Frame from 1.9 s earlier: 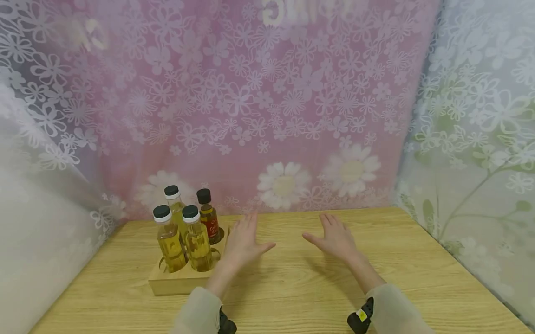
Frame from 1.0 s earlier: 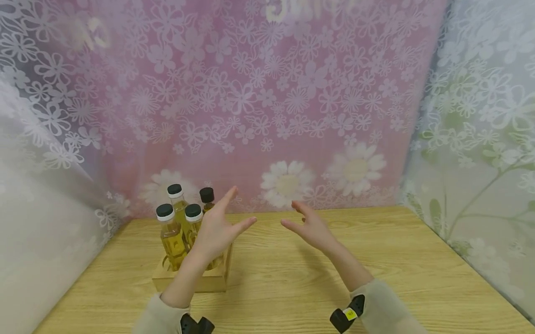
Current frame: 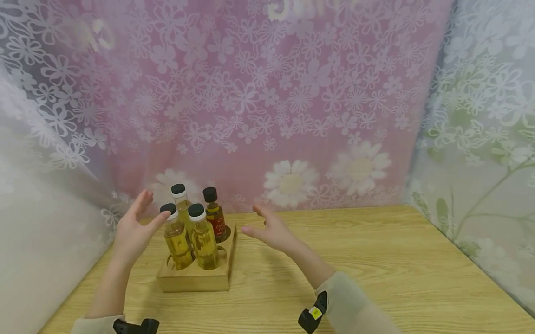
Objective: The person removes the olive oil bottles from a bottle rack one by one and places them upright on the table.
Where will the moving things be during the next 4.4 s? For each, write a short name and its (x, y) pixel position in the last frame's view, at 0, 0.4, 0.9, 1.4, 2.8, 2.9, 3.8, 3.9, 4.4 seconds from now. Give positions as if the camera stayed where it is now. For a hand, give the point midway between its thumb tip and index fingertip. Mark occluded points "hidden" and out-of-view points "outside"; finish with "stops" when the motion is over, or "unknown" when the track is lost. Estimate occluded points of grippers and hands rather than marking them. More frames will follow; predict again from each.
wooden bottle rack: (197, 262) (197, 262) (197, 262) (197, 263) (198, 263) (199, 263) (216, 264) (221, 264) (237, 266)
red-labeled olive oil bottle: (215, 215) (215, 215) (215, 215) (215, 215) (214, 216) (214, 216) (233, 218) (237, 218) (253, 217)
clear olive oil bottle with white collar: (203, 239) (203, 239) (203, 239) (203, 239) (203, 240) (203, 240) (223, 241) (226, 240) (245, 242)
clear olive oil bottle with white collar: (184, 213) (184, 213) (184, 213) (184, 213) (184, 213) (184, 214) (203, 214) (207, 214) (224, 214)
clear olive oil bottle with white collar: (177, 239) (177, 239) (177, 239) (177, 239) (177, 240) (178, 240) (197, 240) (200, 240) (218, 241)
left hand: (165, 199) (162, 227) (178, 251) (185, 256) (188, 257) (188, 258) (204, 259) (207, 260) (221, 260)
right hand: (253, 215) (243, 226) (232, 248) (231, 252) (230, 256) (230, 256) (249, 257) (252, 257) (270, 257)

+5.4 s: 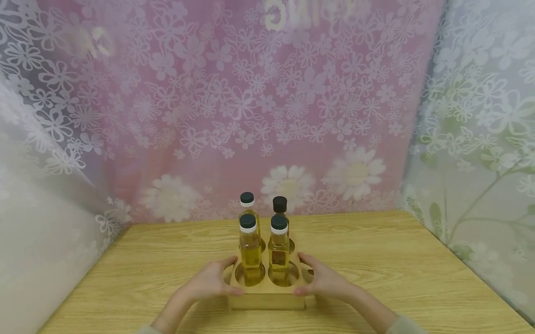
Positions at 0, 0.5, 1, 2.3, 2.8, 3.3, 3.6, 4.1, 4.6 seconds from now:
red-labeled olive oil bottle: (281, 223) (286, 224) (287, 224) (293, 215) (319, 203) (364, 221) (374, 225) stops
right hand: (302, 268) (309, 270) (311, 248) (297, 218) (325, 198) (368, 212) (378, 217) (378, 221) (386, 224)

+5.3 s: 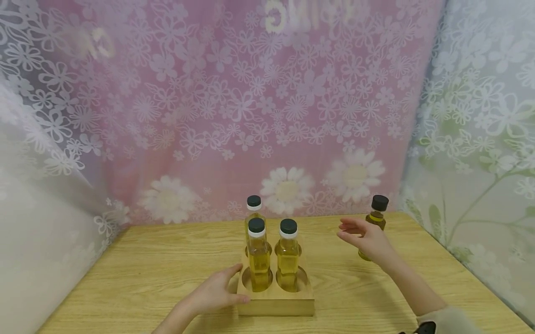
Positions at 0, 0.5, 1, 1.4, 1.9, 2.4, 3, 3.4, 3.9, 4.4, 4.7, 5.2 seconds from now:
clear olive oil bottle with white collar: (288, 255) (288, 255) (288, 255) (287, 255) (296, 244) (327, 226) (369, 240) (390, 253) (402, 255) stops
right hand: (344, 226) (312, 239) (297, 247) (293, 249) (303, 232) (335, 214) (378, 226) (399, 237) (414, 240) (418, 243) (420, 245) (425, 252)

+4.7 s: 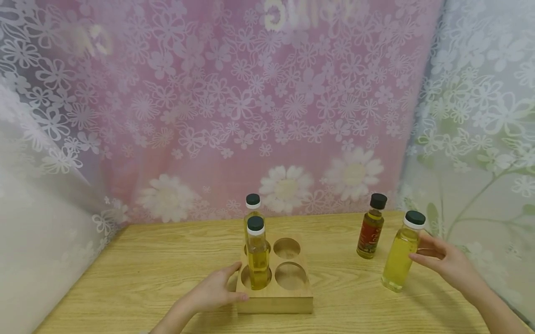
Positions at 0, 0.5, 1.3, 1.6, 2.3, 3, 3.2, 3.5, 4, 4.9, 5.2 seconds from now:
clear olive oil bottle with white collar: (254, 217) (254, 217) (254, 217) (254, 217) (254, 217) (254, 217) (254, 217) (254, 218) (256, 218) (283, 203) (305, 201)
right hand: (418, 244) (423, 250) (363, 235) (342, 225) (301, 211) (272, 213) (267, 216) (261, 218) (259, 220) (292, 190) (313, 189)

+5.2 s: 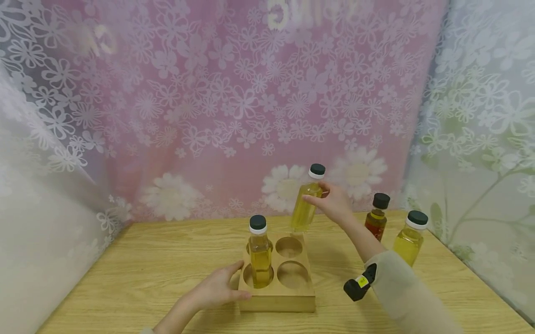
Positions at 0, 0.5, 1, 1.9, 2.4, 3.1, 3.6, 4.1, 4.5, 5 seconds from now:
clear olive oil bottle with white collar: (308, 200) (327, 213) (330, 222) stops
right hand: (315, 189) (332, 201) (334, 209) (336, 212) (340, 221) (299, 233) (277, 240) (266, 246) (264, 246) (268, 238)

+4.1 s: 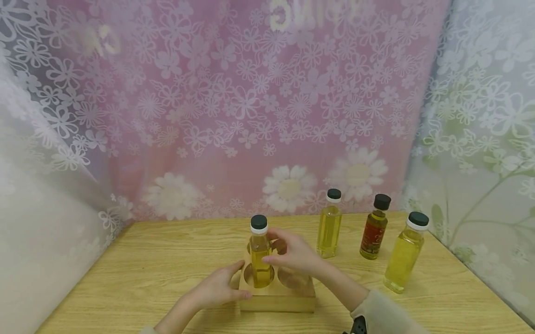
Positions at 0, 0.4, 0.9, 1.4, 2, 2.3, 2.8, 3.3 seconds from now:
clear olive oil bottle with white collar: (261, 252) (260, 252) (262, 245) (284, 225) (324, 225) (337, 232) (343, 249) hidden
right hand: (266, 246) (265, 246) (269, 237) (294, 214) (333, 214) (346, 221) (350, 237) unknown

